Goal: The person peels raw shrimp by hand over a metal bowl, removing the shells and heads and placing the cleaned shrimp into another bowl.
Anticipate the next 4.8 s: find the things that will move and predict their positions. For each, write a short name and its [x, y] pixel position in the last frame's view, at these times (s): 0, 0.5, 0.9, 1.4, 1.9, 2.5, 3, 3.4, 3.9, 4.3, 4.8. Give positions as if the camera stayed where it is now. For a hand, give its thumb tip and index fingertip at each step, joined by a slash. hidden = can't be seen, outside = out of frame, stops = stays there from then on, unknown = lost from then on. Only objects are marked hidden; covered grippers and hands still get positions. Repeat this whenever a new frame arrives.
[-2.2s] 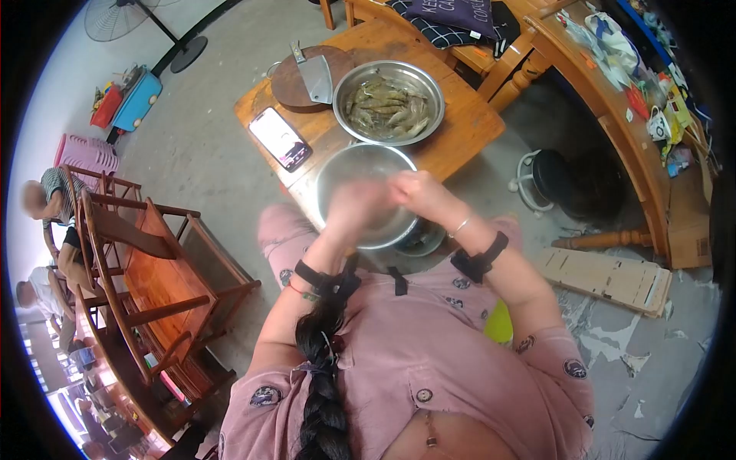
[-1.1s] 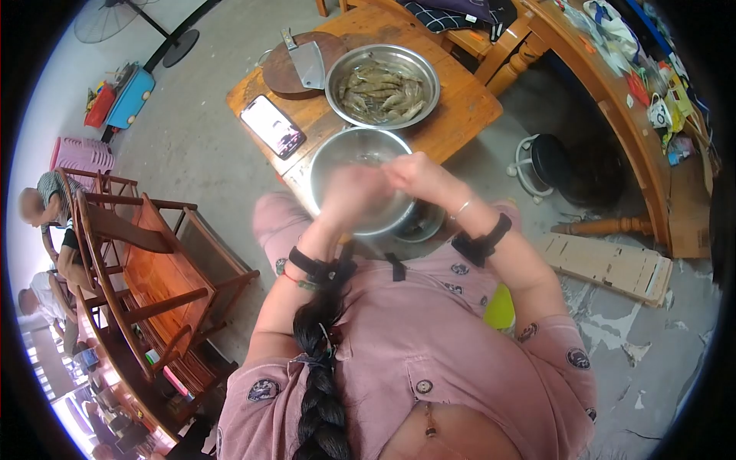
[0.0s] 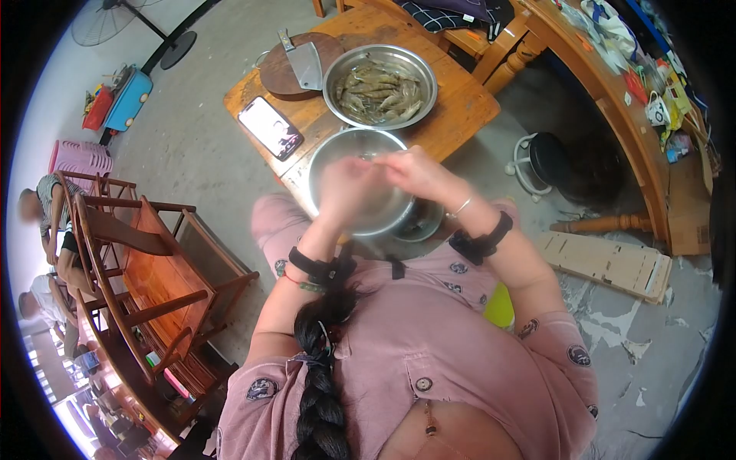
raw shrimp: [374, 161] [372, 162] [376, 164] [388, 157] [385, 157] [370, 165] [364, 165] [371, 169] [378, 173] stops
left hand: [372, 167]/[369, 166] [376, 171]/[373, 169] [380, 175]/[378, 171] [385, 170]/[384, 158] [385, 171]/[383, 161] [368, 156]/[364, 148] [357, 158]/[357, 152] [368, 168]/[369, 165] [378, 177]/[377, 187] [386, 179]/[378, 191] [380, 176]/[377, 190]
right hand: [389, 169]/[375, 157] [384, 170]/[376, 163] [385, 163]/[378, 160] [394, 151]/[393, 163] [391, 158]/[390, 163] [393, 176]/[393, 186] [448, 184]/[444, 181] [405, 168]/[398, 152] [388, 178]/[388, 171] [385, 183]/[390, 178] [384, 185]/[390, 180]

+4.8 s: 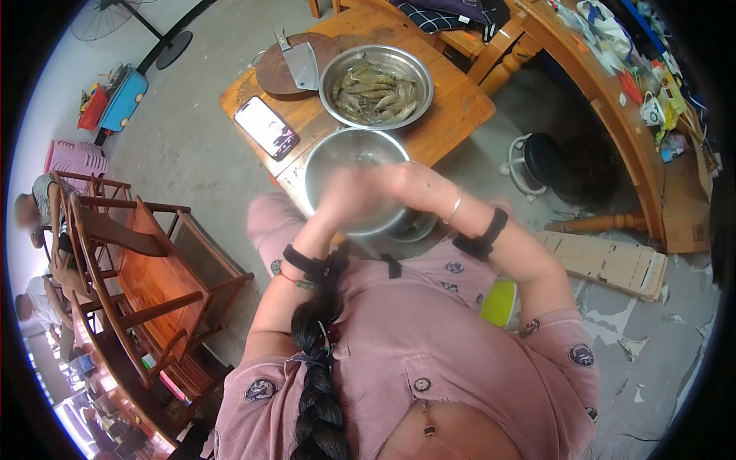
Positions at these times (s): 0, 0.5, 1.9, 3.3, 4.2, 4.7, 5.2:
raw shrimp: [375, 174] [377, 172] [379, 166] [390, 158] [392, 145] [396, 144] [391, 147]
left hand: [377, 175]/[373, 189] [378, 176]/[377, 187] [379, 175]/[378, 185] [382, 161]/[380, 155] [376, 149]/[377, 146] stops
right hand: [381, 184]/[387, 179] [385, 178]/[387, 177] [387, 168]/[382, 166] [394, 146]/[381, 142] [384, 149]/[372, 146] [387, 141]/[375, 140] [387, 150]/[375, 140]

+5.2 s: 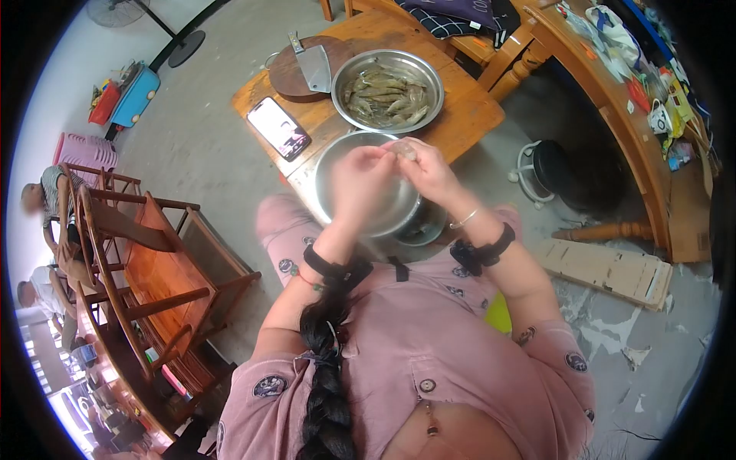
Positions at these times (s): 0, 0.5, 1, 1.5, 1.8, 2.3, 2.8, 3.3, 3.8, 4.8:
raw shrimp: [401, 151] [398, 152] [399, 164] [398, 168] [400, 161] [402, 154] [404, 166] [399, 163] [400, 168] [401, 157]
left hand: [389, 153]/[387, 151] [388, 157]/[386, 156] [390, 163]/[389, 164] [393, 168]/[393, 168] [389, 161]/[387, 160] [391, 156]/[389, 153] [399, 171]/[395, 158] [391, 161]/[386, 155] [393, 166]/[390, 161] [389, 157]/[387, 151]
right hand: [397, 153]/[386, 144] [398, 158]/[393, 156] [400, 169]/[405, 162] [404, 173]/[412, 163] [402, 160]/[410, 157] [412, 147]/[415, 169] [407, 176]/[413, 172] [405, 159]/[414, 174] [409, 167]/[416, 165] [404, 166]/[405, 145]

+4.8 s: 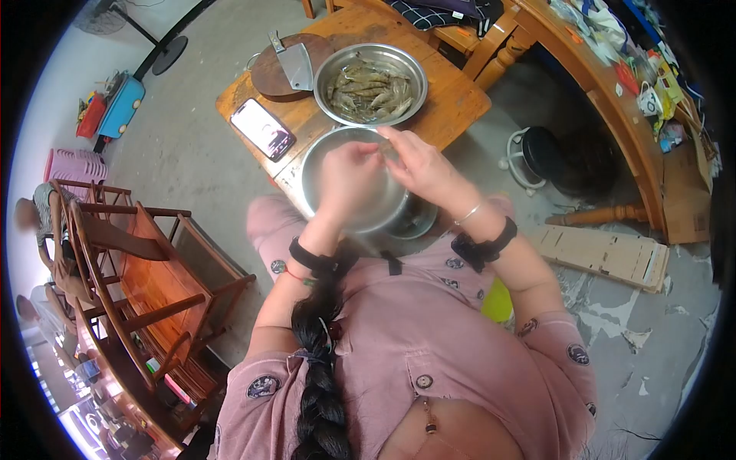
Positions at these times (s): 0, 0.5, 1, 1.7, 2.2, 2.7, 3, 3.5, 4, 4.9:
raw shrimp: [385, 151] [381, 156] [379, 158] [369, 153] [368, 155] hidden hidden hidden hidden hidden
raw shrimp: hidden hidden hidden hidden hidden hidden hidden [380, 85] [384, 136] [371, 145]
left hand: [373, 151]/[371, 145] [377, 160]/[375, 156] [375, 160]/[374, 151] [367, 162]/[363, 141] [361, 161]/[360, 147] [346, 159]/[343, 149] [345, 158]/[344, 149] [349, 154]/[349, 149] [379, 145]/[372, 126] [369, 147]/[371, 146]
right hand: [389, 160]/[388, 138] [391, 164]/[385, 152] [420, 143]/[415, 145] [437, 192]/[440, 186] [432, 150]/[434, 150] [410, 111]/[411, 110] [393, 89]/[388, 88] [388, 92]/[386, 84] [389, 135]/[388, 129] [383, 155]/[375, 140]

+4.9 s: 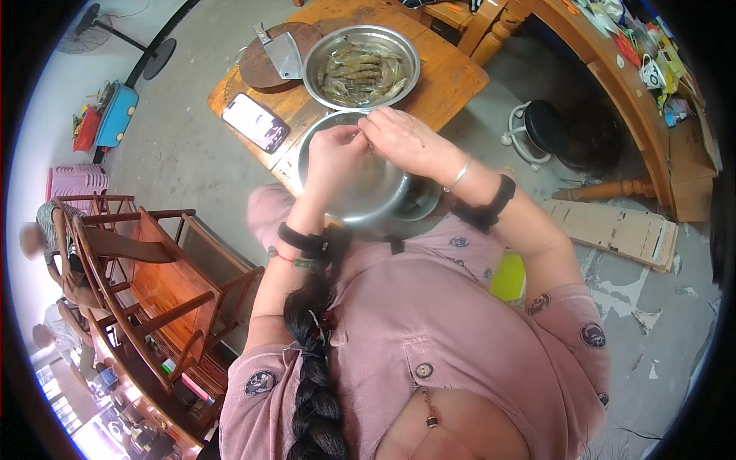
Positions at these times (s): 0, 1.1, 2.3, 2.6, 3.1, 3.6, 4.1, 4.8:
raw shrimp: [363, 130] [360, 130] [384, 150] [386, 151] [380, 140] [371, 144] [366, 143] [372, 152]
left hand: [362, 132]/[364, 130] [360, 136]/[362, 138] [382, 151]/[374, 142] [385, 156]/[380, 145] [379, 138]/[374, 132] [374, 140]/[367, 130] [359, 146]/[359, 138] [372, 159]/[374, 154]
right hand: [376, 140]/[366, 125] [375, 148]/[361, 124] [391, 154]/[401, 163] [391, 156]/[404, 170] [392, 142]/[394, 153] [405, 155]/[410, 169] [425, 153]/[432, 145] [383, 163]/[377, 151]

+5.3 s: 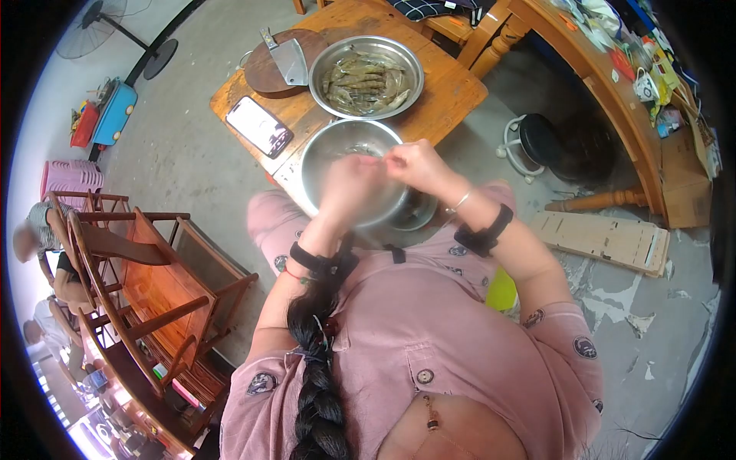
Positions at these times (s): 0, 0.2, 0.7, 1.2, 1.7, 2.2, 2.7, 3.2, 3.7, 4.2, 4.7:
raw shrimp: [381, 160] [377, 157] [376, 157] [373, 154] [378, 159] [376, 171] [379, 172] [375, 182] [376, 177] [386, 176] [386, 176]
left hand: [375, 167]/[377, 161] [367, 158]/[366, 152] [372, 163]/[369, 156] [370, 158]/[367, 154] [375, 165]/[371, 159] [374, 174]/[369, 168] [378, 177]/[372, 167] [372, 182]/[368, 177] [379, 179]/[377, 174] [380, 178]/[378, 170] [376, 176]/[375, 169]
right hand: [390, 164]/[389, 160] [386, 166]/[383, 153] [383, 165]/[384, 160] [381, 163]/[375, 153] [387, 162]/[383, 156] [385, 174]/[382, 163] [391, 167]/[383, 165] [384, 188]/[378, 179] [392, 176]/[384, 176] [392, 169]/[386, 172] [393, 163]/[384, 168]

